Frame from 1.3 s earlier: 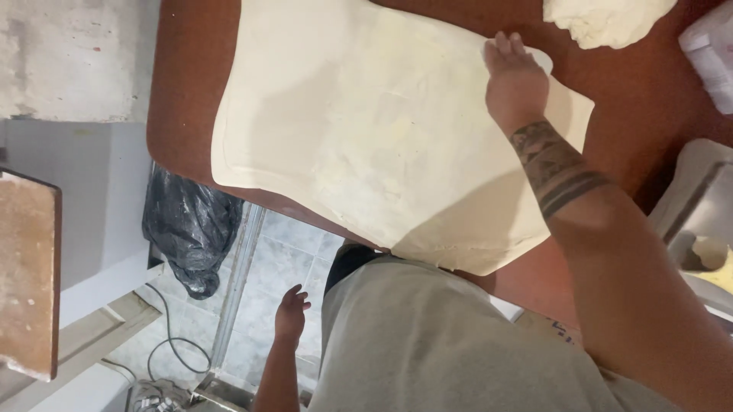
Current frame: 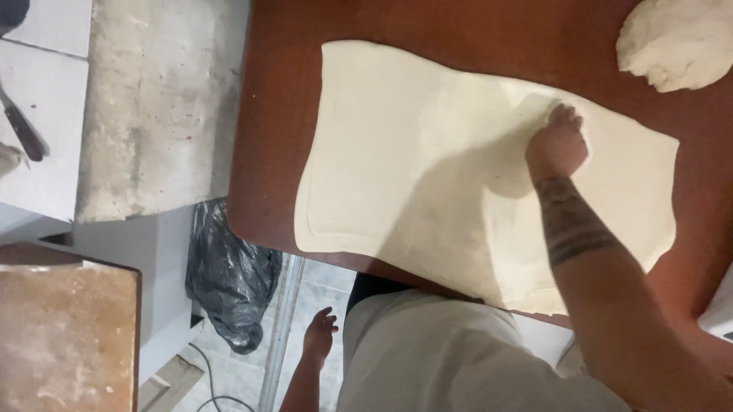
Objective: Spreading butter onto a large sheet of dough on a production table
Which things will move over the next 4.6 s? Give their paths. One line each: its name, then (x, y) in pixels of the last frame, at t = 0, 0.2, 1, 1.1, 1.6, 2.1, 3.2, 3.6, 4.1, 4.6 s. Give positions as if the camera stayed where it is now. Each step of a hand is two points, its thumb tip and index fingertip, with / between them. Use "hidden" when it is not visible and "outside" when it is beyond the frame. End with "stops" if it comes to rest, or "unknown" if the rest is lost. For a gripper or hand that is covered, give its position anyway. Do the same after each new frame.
white plastic dough scraper: (569, 128) (409, 127) (600, 228) (606, 228) (601, 309) (694, 382) (603, 341) outside outside outside
left hand: (331, 321)/(333, 309) (296, 298)/(301, 287) (303, 286)/(306, 271) (311, 309)/(315, 281) (356, 340)/(358, 324) (349, 345)/(353, 333) (350, 359)/(350, 344) (355, 345)/(360, 334) (355, 351)/(358, 329) (338, 332)/(340, 319)
right hand: (553, 130)/(563, 104) (401, 143)/(399, 115) (585, 235)/(588, 207) (580, 233)/(573, 202) (560, 309)/(552, 285) (705, 354)/(681, 327) (578, 350)/(559, 335) outside outside (523, 370)/(516, 351)

